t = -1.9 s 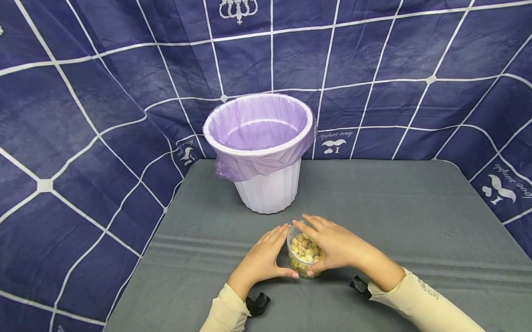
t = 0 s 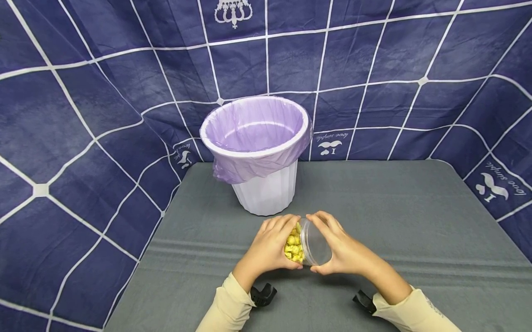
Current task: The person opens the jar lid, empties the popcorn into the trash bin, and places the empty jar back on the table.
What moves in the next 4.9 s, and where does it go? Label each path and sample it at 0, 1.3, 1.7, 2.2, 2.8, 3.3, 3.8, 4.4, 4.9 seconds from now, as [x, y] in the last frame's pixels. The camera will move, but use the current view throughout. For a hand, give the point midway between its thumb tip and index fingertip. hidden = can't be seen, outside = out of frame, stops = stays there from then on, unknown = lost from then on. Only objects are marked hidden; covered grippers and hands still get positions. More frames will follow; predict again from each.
right hand: [308, 246] [307, 247] [308, 231] [303, 242] [307, 231] [304, 242] [309, 232] [308, 245] [305, 238]

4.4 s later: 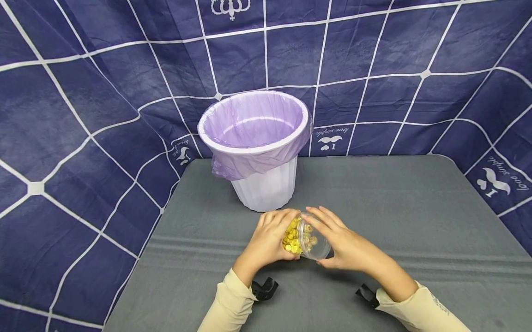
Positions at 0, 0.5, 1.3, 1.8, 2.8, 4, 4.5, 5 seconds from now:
clear round jar lid: [315, 236] [316, 236] [317, 233] [324, 234] [367, 220] [365, 227] stops
left hand: [297, 238] [298, 238] [299, 238] [297, 237] [295, 238] [292, 239] [290, 242] [281, 235]
right hand: [308, 243] [305, 235] [309, 232] [315, 239] [361, 221] [328, 146] [306, 121] [297, 123]

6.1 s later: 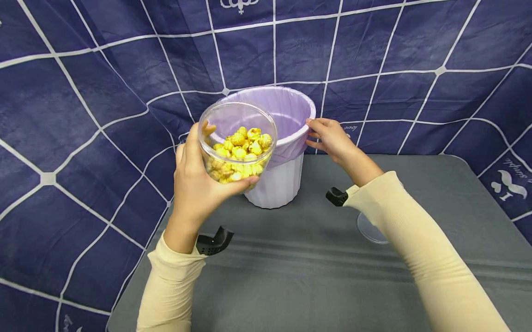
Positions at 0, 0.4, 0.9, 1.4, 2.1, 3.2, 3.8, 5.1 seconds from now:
clear plastic jar: [237, 143] [237, 97] [244, 83] [241, 83] [239, 76] [239, 83] [248, 96] [304, 224]
yellow popcorn: [239, 155] [235, 110] [239, 92] [252, 100] hidden hidden hidden hidden
left hand: [227, 151] [226, 100] [235, 82] [237, 83] [252, 82] [228, 84] [240, 97] [294, 224]

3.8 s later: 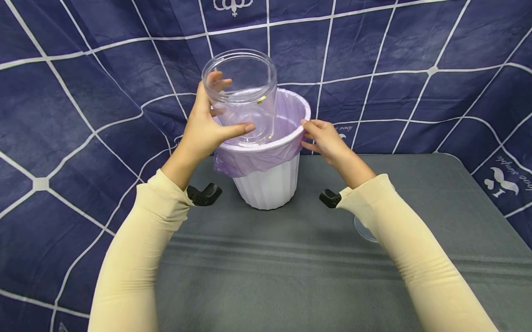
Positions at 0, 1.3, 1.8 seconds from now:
clear plastic jar: [242, 97] [300, 224] [300, 231]
left hand: [233, 98] [290, 224] [292, 230]

